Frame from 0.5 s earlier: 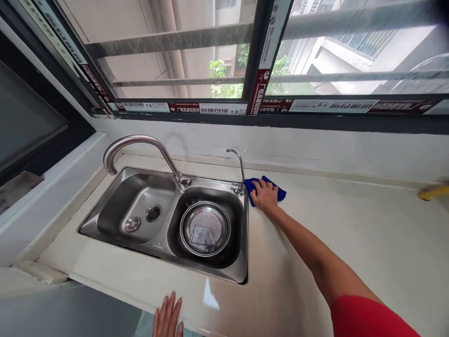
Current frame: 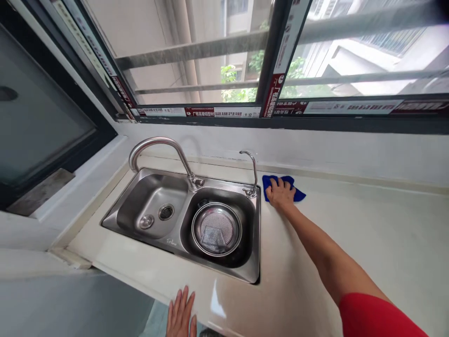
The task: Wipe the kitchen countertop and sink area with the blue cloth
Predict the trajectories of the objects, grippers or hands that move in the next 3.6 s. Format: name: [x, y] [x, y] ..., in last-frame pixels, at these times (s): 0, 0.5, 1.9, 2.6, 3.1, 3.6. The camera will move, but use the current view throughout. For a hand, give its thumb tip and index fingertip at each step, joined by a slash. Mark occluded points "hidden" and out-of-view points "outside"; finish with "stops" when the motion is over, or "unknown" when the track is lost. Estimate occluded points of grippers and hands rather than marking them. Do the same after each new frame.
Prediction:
blue cloth: [283, 188] [248, 261] [204, 170] [232, 192] [215, 197] [241, 202]
left hand: [189, 317]/[192, 296] [168, 289]/[173, 275] [165, 271]/[167, 268] stops
right hand: [269, 188]/[271, 180] [248, 245]/[242, 241] [201, 176]/[198, 172] [229, 204]/[225, 203] [211, 205]/[208, 203] [238, 215]/[233, 210]

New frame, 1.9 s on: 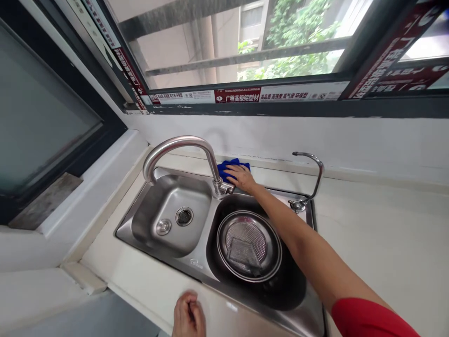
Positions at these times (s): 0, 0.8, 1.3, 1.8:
blue cloth: [232, 170] [269, 200] [244, 204] [282, 214]
right hand: [228, 178]/[224, 173] [266, 215]/[259, 213] [240, 214]/[236, 211] [279, 230]/[270, 221]

